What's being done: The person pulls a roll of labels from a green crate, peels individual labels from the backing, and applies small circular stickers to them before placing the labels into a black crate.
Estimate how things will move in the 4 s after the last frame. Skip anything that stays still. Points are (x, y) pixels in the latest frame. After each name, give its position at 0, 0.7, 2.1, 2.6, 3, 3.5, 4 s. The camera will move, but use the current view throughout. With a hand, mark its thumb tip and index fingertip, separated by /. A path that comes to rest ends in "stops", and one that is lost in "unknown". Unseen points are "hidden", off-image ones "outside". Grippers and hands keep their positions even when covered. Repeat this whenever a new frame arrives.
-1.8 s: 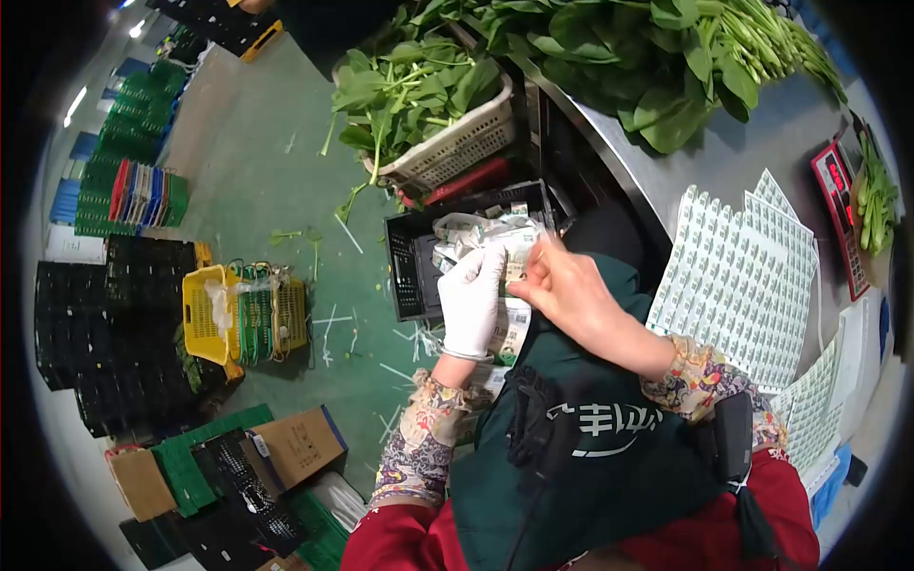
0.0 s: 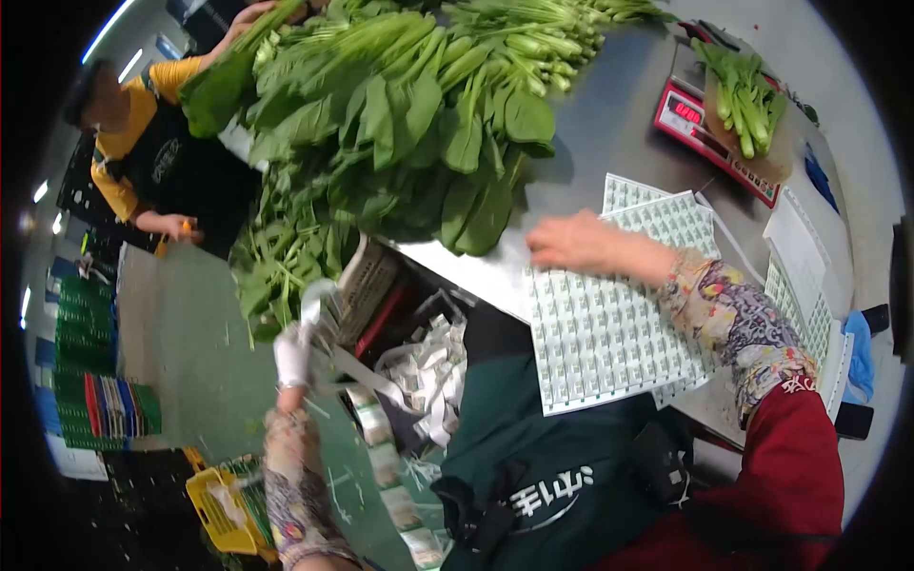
strip of green and white labels: (371, 417) hidden (400, 454) (382, 447) (379, 441) (393, 444) (385, 434)
sheet of small green stickers: (611, 335) (618, 355) (524, 368) stops
few small round stickers: hidden hidden (346, 413) (351, 389) (353, 377) (372, 413) (389, 442)
left hand: (308, 327)/(307, 329) (522, 303)/(523, 300) (381, 444)/(398, 438) (371, 441)/(389, 440) (380, 450)/(389, 436) (386, 440)/(388, 432) (370, 430)/(379, 419)
right hand: (536, 262)/(538, 247) (554, 292)/(545, 288) (397, 460)/(359, 423) (393, 453)/(356, 383) (386, 442)/(355, 365) (405, 447)/(372, 390) (393, 450)/(403, 445)

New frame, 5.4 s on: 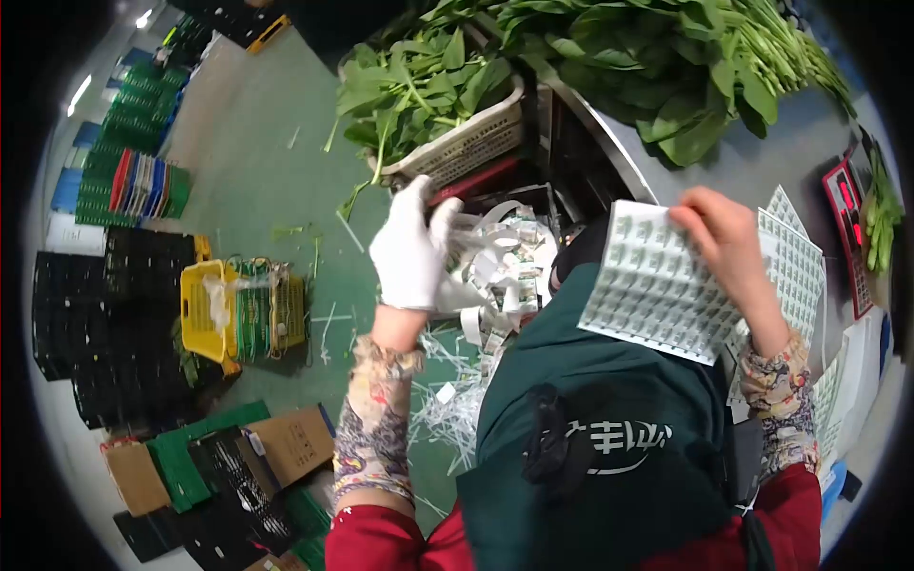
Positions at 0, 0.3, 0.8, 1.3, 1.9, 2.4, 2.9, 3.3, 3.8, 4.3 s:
strip of green and white labels: (486, 293) (546, 215) (595, 206) (657, 210) (660, 218) (580, 255) (550, 225) (600, 231) (610, 251) (636, 261)
sheet of small green stickers: (660, 283) (637, 293) (657, 299) (718, 335) (732, 307) (661, 191) (694, 287) (726, 266) (741, 199) (741, 203)
few small round stickers: hidden hidden hidden hidden hidden (804, 261) (731, 175) (782, 175) (791, 169) (688, 185)
left hand: (450, 203)/(427, 180) (586, 249)/(582, 224) (574, 260)/(566, 224) (651, 233)/(654, 240) (710, 217)/(707, 230) (595, 88)/(593, 86) (652, 190)/(649, 170) (602, 160)/(610, 158) (595, 176)/(605, 164) (589, 192)/(594, 171)
right hand: (676, 213)/(684, 212) (634, 238)/(644, 219) (734, 275)/(724, 226) (788, 308)/(786, 326) (771, 265)/(774, 249) (803, 257)/(805, 238) (715, 245)/(723, 192) (769, 235)/(774, 226) (764, 239)/(795, 175) (620, 282)/(682, 183)

